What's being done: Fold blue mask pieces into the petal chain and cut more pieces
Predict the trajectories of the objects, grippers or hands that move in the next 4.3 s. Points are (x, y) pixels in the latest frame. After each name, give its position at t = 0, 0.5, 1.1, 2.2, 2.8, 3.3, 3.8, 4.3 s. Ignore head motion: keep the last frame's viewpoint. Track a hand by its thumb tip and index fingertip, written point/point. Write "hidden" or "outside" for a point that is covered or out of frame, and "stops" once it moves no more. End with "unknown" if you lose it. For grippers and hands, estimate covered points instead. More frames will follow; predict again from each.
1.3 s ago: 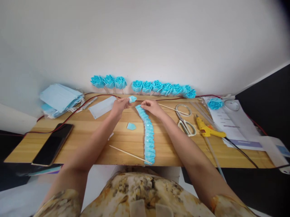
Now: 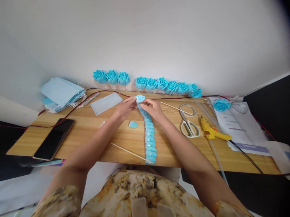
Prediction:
left hand: (137, 98)/(137, 101) (139, 99)/(139, 104) (139, 103)/(141, 103) (138, 105)/(140, 106) (115, 109)/(114, 111) (108, 123)/(108, 119) (108, 115)/(110, 112) (134, 106)/(135, 105)

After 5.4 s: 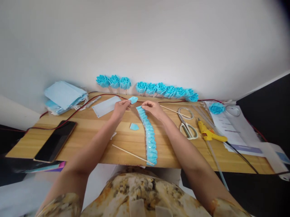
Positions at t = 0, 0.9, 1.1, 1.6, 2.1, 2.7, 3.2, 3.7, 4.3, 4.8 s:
blue mask petal: (134, 100) (139, 102) (139, 102) (139, 102) (140, 102) (141, 104) stops
left hand: (132, 100)/(132, 103) (137, 103)/(137, 106) (137, 103)/(137, 105) (137, 103)/(137, 105) (137, 102)/(137, 108) (140, 106)/(138, 108) stops
right hand: (141, 106)/(141, 107) (141, 105)/(142, 97) (141, 104)/(142, 98) (142, 104)/(140, 100) (142, 104)/(142, 104) (140, 106)/(139, 106) stops

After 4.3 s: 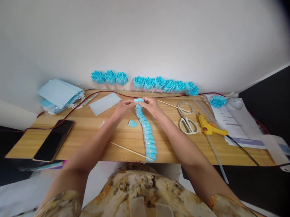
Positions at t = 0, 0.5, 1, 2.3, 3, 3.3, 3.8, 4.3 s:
blue mask petal: (133, 124) (133, 124) (133, 124) (132, 124) (136, 112) (139, 109) (138, 112) (140, 111)
left hand: (138, 103)/(136, 105) (138, 103)/(135, 105) (137, 103)/(135, 105) (121, 87)/(123, 86) (136, 108)/(136, 114) (140, 111)/(136, 114) (137, 111)/(133, 115) (138, 114)/(137, 117)
right hand: (138, 103)/(139, 104) (139, 102)/(138, 104) (140, 103)/(140, 104) (134, 122)/(134, 121) (142, 111)/(140, 114) (147, 108)/(143, 104) (140, 115)/(143, 118) (142, 113)/(144, 116)

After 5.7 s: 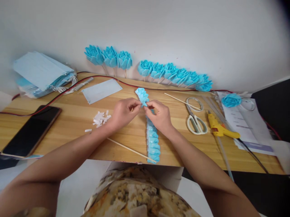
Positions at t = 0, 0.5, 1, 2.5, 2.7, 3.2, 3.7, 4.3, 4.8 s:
blue mask petal: (144, 102) (145, 101) (144, 102) (144, 102) (143, 105) (145, 109) (148, 105) (145, 111) (145, 111)
left hand: (138, 106)/(141, 108) (137, 96)/(136, 97) (144, 107)/(139, 108) (141, 103)/(139, 104) (143, 107)/(140, 110) (145, 110)/(140, 113) (143, 102)/(139, 112) (145, 112)/(139, 114) (146, 111)/(139, 113)

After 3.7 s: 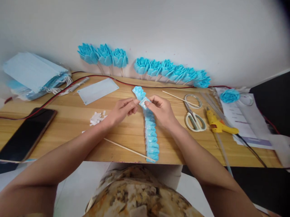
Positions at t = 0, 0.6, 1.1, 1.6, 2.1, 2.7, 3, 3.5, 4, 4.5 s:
blue mask petal: (145, 104) (143, 110) (143, 110) (143, 109) (142, 112) (142, 111) (142, 112) (141, 107) (141, 102) (141, 100)
left hand: (140, 101)/(136, 112) (142, 111)/(137, 113) (144, 110)/(136, 113) (143, 110)/(137, 112) (146, 112)/(137, 114) (140, 110)/(135, 113) (141, 112)/(137, 114) (141, 107)/(135, 110) (139, 103)/(135, 107) (138, 103)/(135, 106)
right hand: (145, 103)/(146, 107) (142, 110)/(142, 112) (143, 110)/(142, 112) (142, 110)/(142, 112) (145, 111)/(141, 113) (143, 109)/(142, 113) (142, 112)/(142, 113) (145, 107)/(139, 104) (142, 106)/(145, 110) (143, 105)/(144, 109)

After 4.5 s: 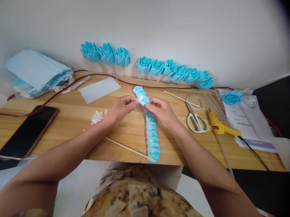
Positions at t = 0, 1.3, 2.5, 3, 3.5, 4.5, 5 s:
left hand: (140, 102)/(137, 106) (138, 107)/(140, 108) (140, 106)/(142, 104) (138, 105)/(139, 106) (103, 109)/(101, 113) (97, 114)/(98, 114) (127, 104)/(127, 105)

